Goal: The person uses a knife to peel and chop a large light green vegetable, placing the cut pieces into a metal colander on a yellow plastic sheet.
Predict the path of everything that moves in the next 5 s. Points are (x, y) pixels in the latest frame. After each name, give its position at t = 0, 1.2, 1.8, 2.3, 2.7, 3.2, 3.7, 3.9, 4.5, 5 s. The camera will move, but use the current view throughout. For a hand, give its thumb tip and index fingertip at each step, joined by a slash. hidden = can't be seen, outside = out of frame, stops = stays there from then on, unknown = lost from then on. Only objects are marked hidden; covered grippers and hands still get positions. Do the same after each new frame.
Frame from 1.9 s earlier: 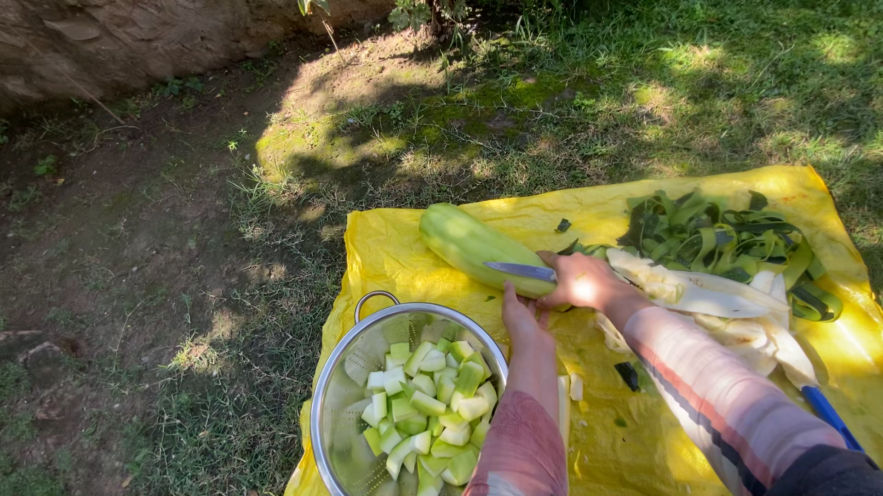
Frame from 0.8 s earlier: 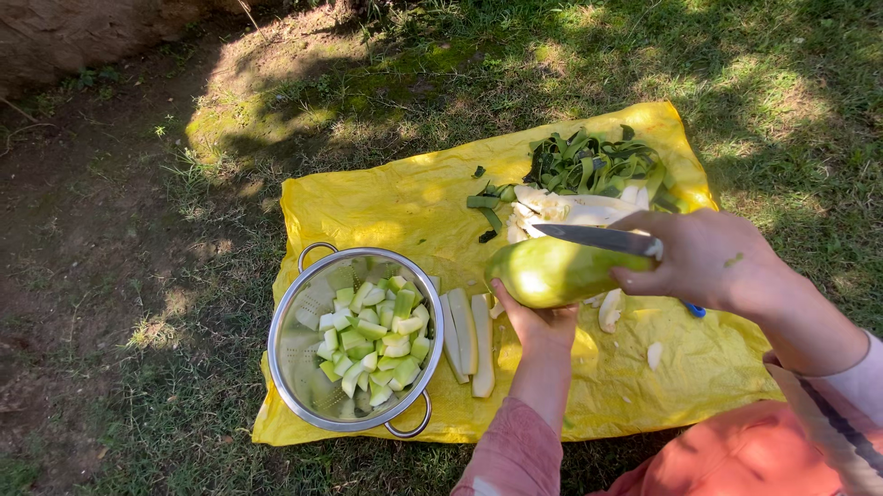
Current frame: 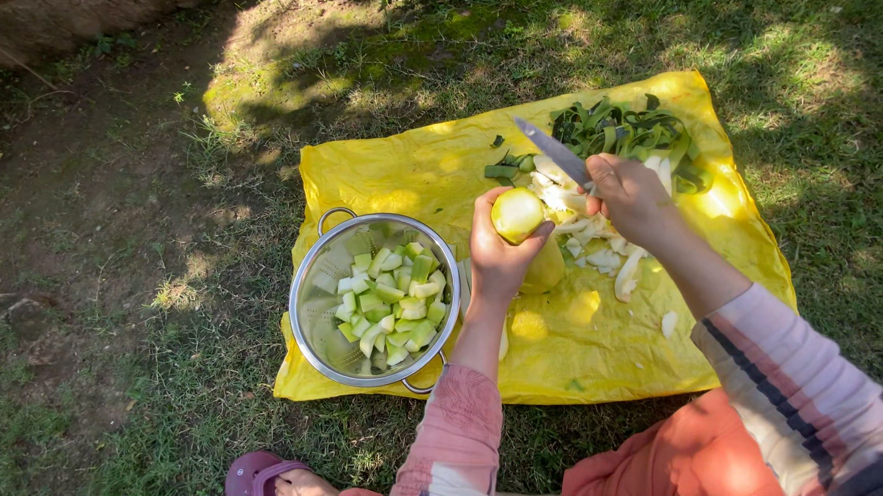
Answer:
red-handled knife: (566, 160) (578, 191) (576, 199) hidden hidden hidden hidden hidden hidden hidden
large peeled light green squash: (527, 234) (550, 233) (556, 228) (565, 223) (572, 217) (563, 218) (560, 221) (563, 215) (576, 215) (555, 217)
left hand: (552, 226)/(514, 188) (516, 176)/(558, 168) (520, 170)/(555, 175) (529, 195)/(549, 192) (536, 187)/(554, 186) (523, 203)/(542, 195) (519, 210)/(537, 197) (518, 201)/(524, 183) (609, 163)/(602, 149) (560, 153)/(556, 136)
right hand: (587, 166)/(582, 198) (574, 230)/(616, 194) (570, 234)/(612, 200) (566, 258)/(604, 229) (567, 266)/(613, 221) (564, 277)/(609, 251) (564, 282)/(604, 239) (566, 283)/(613, 264) (560, 277)/(599, 250) (577, 280)/(579, 275)

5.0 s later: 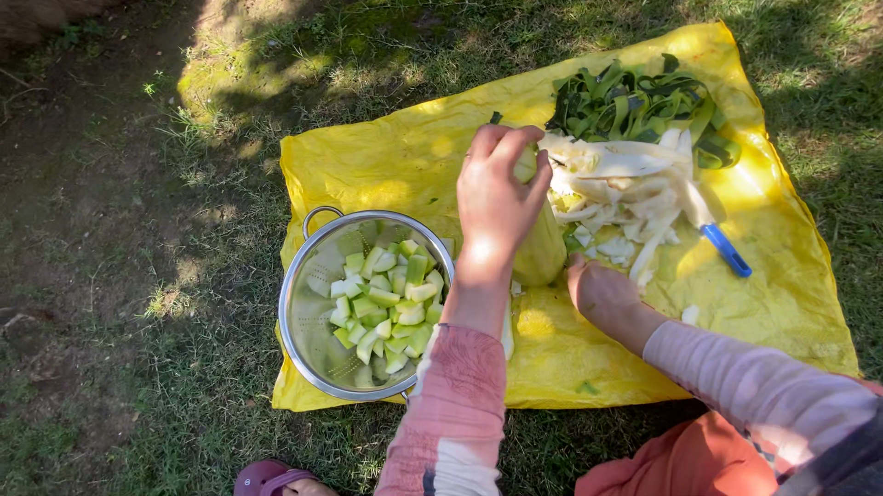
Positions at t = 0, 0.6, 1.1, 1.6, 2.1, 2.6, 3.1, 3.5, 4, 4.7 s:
red-handled knife: hidden (564, 254) (591, 272) (625, 260) (697, 206) (587, 242) (547, 279) (565, 261) (579, 230) (583, 236)
large peeled light green squash: (538, 227) (501, 236) (532, 255) (497, 246) (573, 228) (518, 205) (514, 205) (515, 204) (527, 203) (531, 202)
left hand: (541, 152)/(535, 133) (468, 176)/(449, 151) (538, 219)/(502, 173) (437, 191)/(414, 188) (449, 202)/(471, 199) (498, 239)/(529, 231) (507, 249)/(527, 241) (517, 247)/(525, 242) (543, 253)/(514, 237) (562, 257)/(503, 232)
right hand: (576, 273)/(579, 265) (568, 273)/(568, 255) (598, 282)/(609, 273) (636, 275)/(647, 265) (685, 204)/(661, 233) (569, 270)/(562, 240) (561, 296)/(569, 292) (559, 287)/(580, 282) (553, 265)/(581, 225) (572, 271)/(584, 224)

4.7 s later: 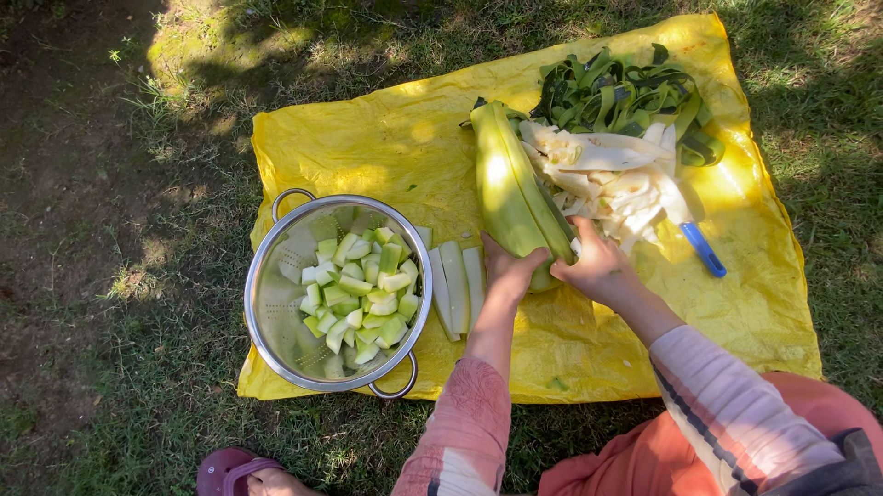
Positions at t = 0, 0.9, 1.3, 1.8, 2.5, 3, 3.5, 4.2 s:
red-handled knife: (567, 230) (560, 223) (565, 224) (575, 230) (587, 222) (599, 209) (620, 196) (589, 220)
large peeled light green squash: (516, 193) (515, 189) (513, 195) (514, 196) (466, 219) (460, 222) (491, 193) (490, 191)
left hand: (545, 251)/(487, 222) (538, 255)/(471, 235) (521, 259)/(483, 232) (515, 259)/(487, 229) (501, 265)/(493, 238) (508, 246)/(484, 237) (540, 257)/(507, 233) (552, 256)/(513, 228)
right hand: (554, 265)/(569, 218) (542, 268)/(571, 231) (547, 266)/(569, 232) (555, 260)/(571, 224) (575, 255)/(582, 239) (576, 236)/(590, 224) (596, 225)/(601, 222) (564, 249)/(568, 238)

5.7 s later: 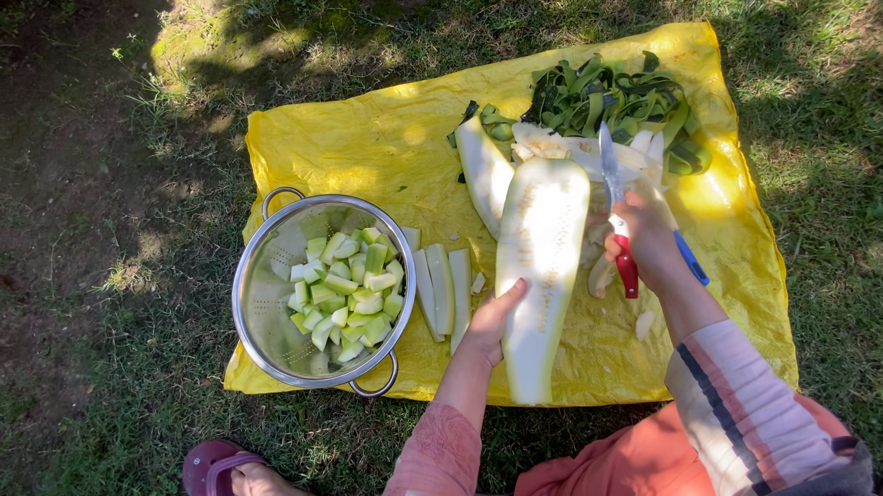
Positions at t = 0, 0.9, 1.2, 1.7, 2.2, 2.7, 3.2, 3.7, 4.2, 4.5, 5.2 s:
red-handled knife: (614, 196) (537, 241) (527, 246) (530, 240) (528, 237) (530, 240) (536, 244) (542, 254) (544, 257) (556, 266) (624, 213)
large peeled light green squash: (539, 273) (521, 247) (500, 246) (491, 252) (493, 249) (497, 249) (509, 256) (504, 257) (459, 298) (460, 304) (426, 299)
left hand: (524, 282)/(538, 281) (518, 264)/(491, 234) (508, 286)/(451, 233) (499, 297)/(465, 240) (502, 299)/(470, 240) (500, 299)/(468, 241) (498, 301)/(472, 240) (497, 297)/(472, 238) (491, 286)/(480, 260) (511, 300)/(472, 269) (521, 270)/(490, 228)
right hand: (617, 202)/(612, 206) (557, 275)/(558, 246) (548, 278)/(557, 270) (545, 271)/(561, 271) (541, 270)/(558, 270) (556, 279)/(563, 271) (550, 271)/(556, 266) (564, 292)/(567, 285) (564, 277)/(570, 282) (575, 284)/(584, 283) (587, 235)/(594, 239)

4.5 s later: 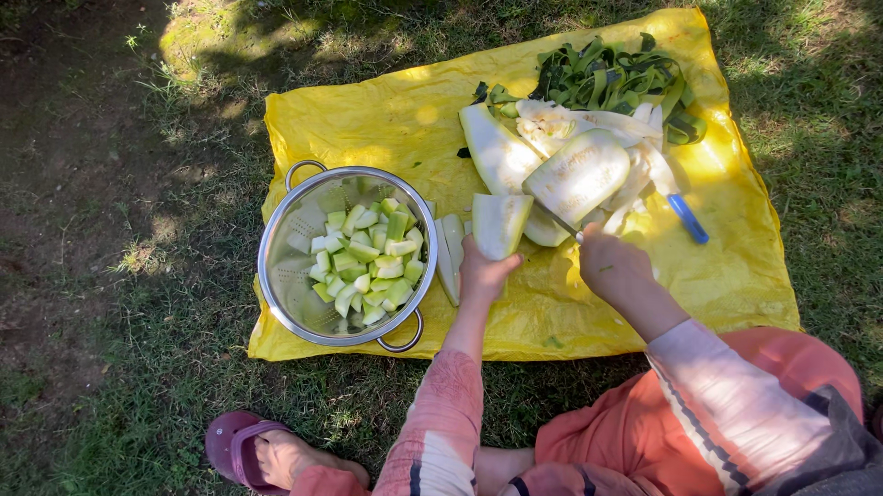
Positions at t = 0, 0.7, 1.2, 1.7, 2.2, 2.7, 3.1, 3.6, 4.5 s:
red-handled knife: (566, 227) (629, 172) (612, 176) (559, 215) (566, 189) (600, 172) (575, 194) (595, 186) (605, 156)
large peeled light green squash: (498, 227) (486, 190) stops
tapered squash half: (501, 158) (501, 158) (501, 158) (501, 158) (501, 158) (501, 158) (519, 156) (531, 148) (552, 199)
wide rounded squash piece: (578, 176) (578, 176) (571, 179) (548, 251) stops
left hand: (523, 261)/(484, 237) (533, 231)/(503, 193) (553, 201)/(532, 189) (539, 234)/(503, 202) (522, 217)/(516, 196) (577, 200)/(567, 195) (504, 181)/(482, 176) (518, 176)/(506, 176) (486, 188)/(509, 179)
right hand: (584, 242)/(592, 243) (595, 194)/(601, 199) (585, 193)/(593, 200) (558, 254)/(564, 235) (563, 220)/(563, 221) (583, 203)/(589, 202) (565, 219)/(577, 226) (564, 212)/(571, 212) (620, 169)/(609, 170)

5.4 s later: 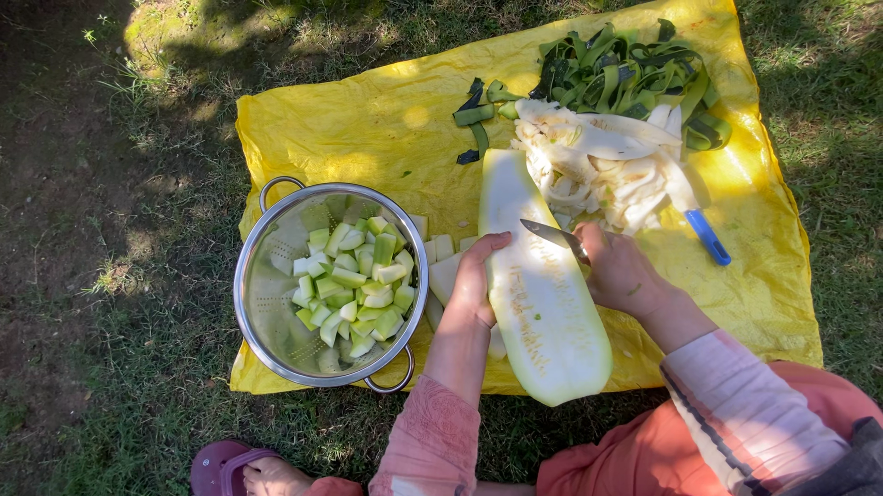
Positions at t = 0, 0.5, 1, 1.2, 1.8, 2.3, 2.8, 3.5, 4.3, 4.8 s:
red-handled knife: (563, 240) (538, 218) (578, 195) (574, 199) (583, 253) (622, 190) (614, 201) (648, 198) (646, 227) (647, 215)
tapered squash half: (541, 282) (569, 266) (583, 213) (577, 208) (507, 228) (500, 239) (497, 257) (505, 262) (594, 196) (582, 213)
left hand: (503, 234)/(520, 235) (503, 230)/(528, 222) (554, 227)/(544, 206) (507, 223)/(502, 200) (485, 244)/(480, 224) (470, 270)/(475, 240) (473, 287)/(473, 254) (467, 297)/(482, 264) (528, 253)/(533, 207) (469, 226)/(459, 193)
right hand: (562, 272)/(578, 234) (589, 253)/(558, 237) (585, 245)/(575, 246) (587, 243)/(584, 271) (589, 215)/(587, 256) (580, 231)/(623, 202) (583, 219)/(584, 217) (606, 200)/(618, 203) (663, 180)/(627, 194) (650, 180)/(625, 195)

